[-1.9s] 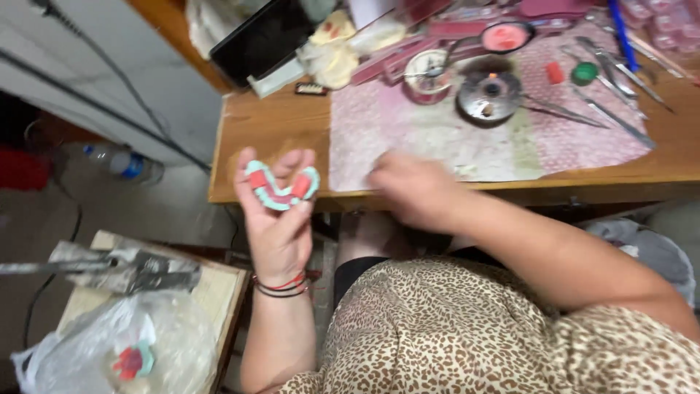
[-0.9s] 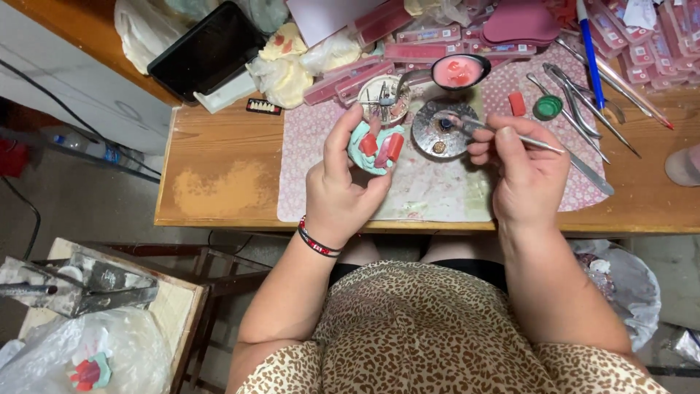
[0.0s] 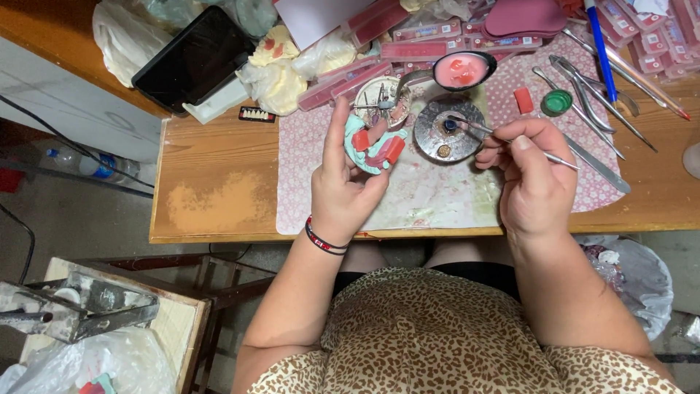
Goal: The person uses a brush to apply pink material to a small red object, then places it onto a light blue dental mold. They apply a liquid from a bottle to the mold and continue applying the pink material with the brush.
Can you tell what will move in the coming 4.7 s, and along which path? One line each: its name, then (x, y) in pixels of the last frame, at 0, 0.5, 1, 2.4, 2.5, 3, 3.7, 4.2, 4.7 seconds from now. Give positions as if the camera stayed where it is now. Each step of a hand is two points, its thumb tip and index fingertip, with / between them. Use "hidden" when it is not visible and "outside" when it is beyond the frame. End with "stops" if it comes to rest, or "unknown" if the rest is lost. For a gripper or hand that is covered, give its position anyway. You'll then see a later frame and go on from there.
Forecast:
left hand: (392, 160)/(343, 102) (389, 163)/(344, 110) (388, 160)/(335, 102) (386, 161)/(349, 113) (385, 163)/(349, 113) (384, 164)/(350, 114) (382, 166)/(353, 113) (379, 165)/(355, 117) (379, 168)/(358, 118)

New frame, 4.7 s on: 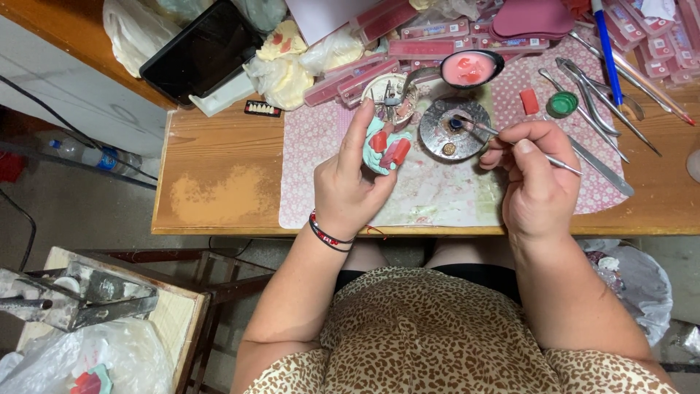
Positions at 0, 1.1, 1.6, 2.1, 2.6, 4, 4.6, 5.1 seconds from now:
thin metal wax spatula: (517, 144) (517, 145) (516, 143) (473, 176) (461, 184) (472, 175) (463, 184) (470, 174)
right hand: (519, 143)/(510, 137) (518, 143)/(510, 137) (518, 144)/(509, 136) (477, 185)/(455, 169) (464, 192)/(443, 179) (470, 181)/(452, 169) (468, 191)/(447, 180) (471, 180)/(451, 167)

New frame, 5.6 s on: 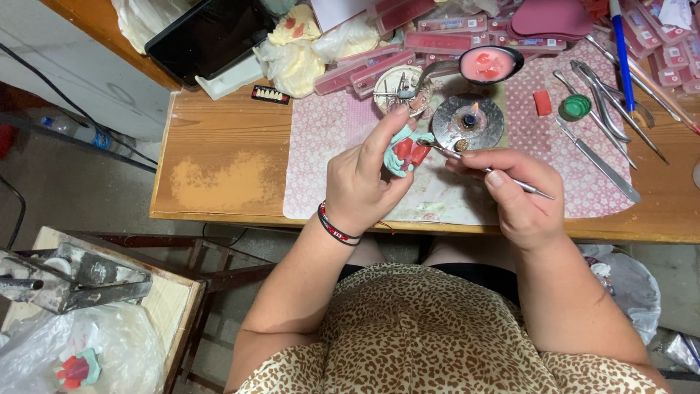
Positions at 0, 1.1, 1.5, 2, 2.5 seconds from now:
thin metal wax spatula: (486, 170) (487, 170) (485, 173) (485, 174) (479, 186)
right hand: (488, 177)/(467, 163) (487, 176)/(466, 163) (485, 181)/(464, 168) (483, 181)/(463, 167) (479, 194)/(460, 179)

